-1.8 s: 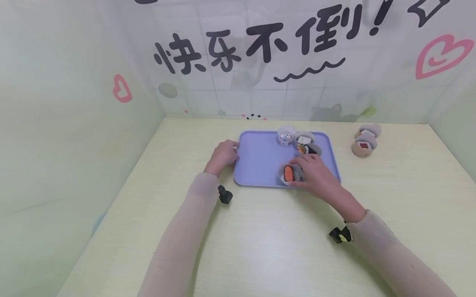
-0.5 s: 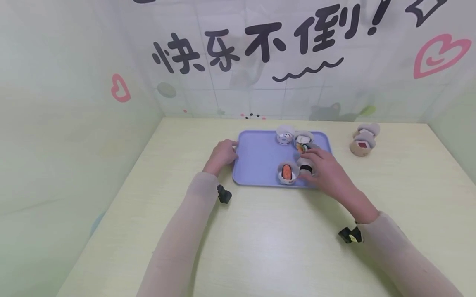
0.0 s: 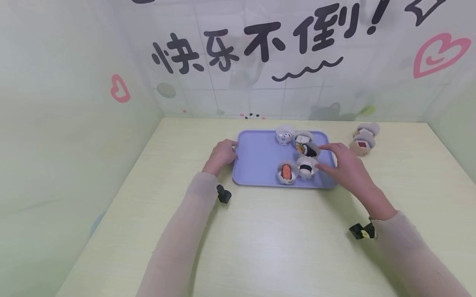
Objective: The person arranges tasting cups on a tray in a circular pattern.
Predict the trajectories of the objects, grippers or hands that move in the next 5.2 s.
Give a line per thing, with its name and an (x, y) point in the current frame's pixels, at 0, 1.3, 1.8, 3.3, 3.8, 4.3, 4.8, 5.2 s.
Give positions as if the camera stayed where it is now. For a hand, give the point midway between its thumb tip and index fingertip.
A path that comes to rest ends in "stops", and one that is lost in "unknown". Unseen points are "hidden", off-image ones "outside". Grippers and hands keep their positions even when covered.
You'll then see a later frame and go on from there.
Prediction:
paper cup with red-centered sushi: (362, 144) (362, 144) (362, 144) (358, 144) (354, 146) (350, 146) (347, 142) (344, 141)
right hand: (312, 157) (350, 144) (362, 138) (353, 142) (349, 144) (345, 145) (343, 141) (339, 140)

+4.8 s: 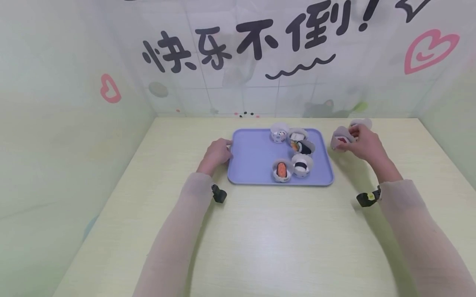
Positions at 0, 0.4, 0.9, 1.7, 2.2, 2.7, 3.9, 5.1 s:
paper cup with red-centered sushi: (341, 139) (338, 138) (334, 136) (319, 133) (304, 136) (287, 137) (265, 152) (265, 158)
right hand: (337, 138) (333, 137) (327, 135) (311, 132) (296, 134) (280, 136) (256, 151) (257, 154)

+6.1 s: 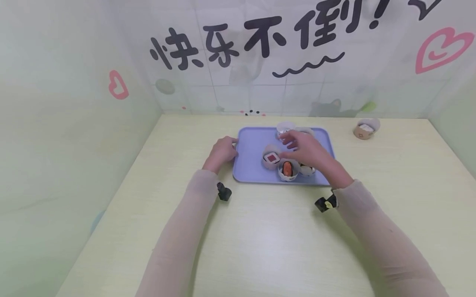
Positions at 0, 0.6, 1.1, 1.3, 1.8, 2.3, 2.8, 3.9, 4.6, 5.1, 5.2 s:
right hand: (273, 147) (286, 142) (296, 140) (302, 139) (312, 139) (325, 135) (336, 132) (358, 123) (370, 119) stops

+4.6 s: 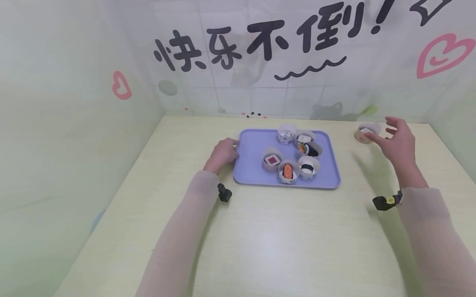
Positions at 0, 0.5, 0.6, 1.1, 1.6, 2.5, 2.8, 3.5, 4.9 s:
brown paper cup with white sushi: (367, 133) (367, 133) (367, 133) (367, 133) (367, 132) (366, 132) (366, 133) (366, 134) (354, 132)
right hand: (371, 123) (370, 125) (370, 126) (367, 128) (364, 129) (361, 130) (361, 131) (362, 131) (348, 129)

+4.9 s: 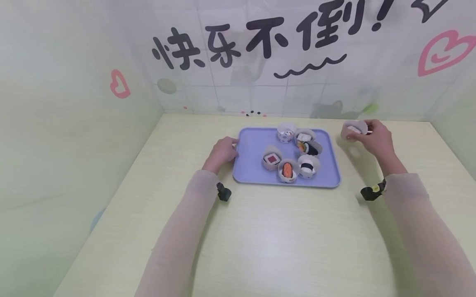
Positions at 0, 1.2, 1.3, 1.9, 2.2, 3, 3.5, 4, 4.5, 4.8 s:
brown paper cup with white sushi: (354, 130) (331, 125) (327, 125) (306, 127) (299, 129) (284, 136) (279, 137) (276, 143) stops
right hand: (348, 128) (324, 123) (321, 123) (300, 126) (292, 128) (276, 135) (271, 136) (273, 139) (273, 136) (279, 132)

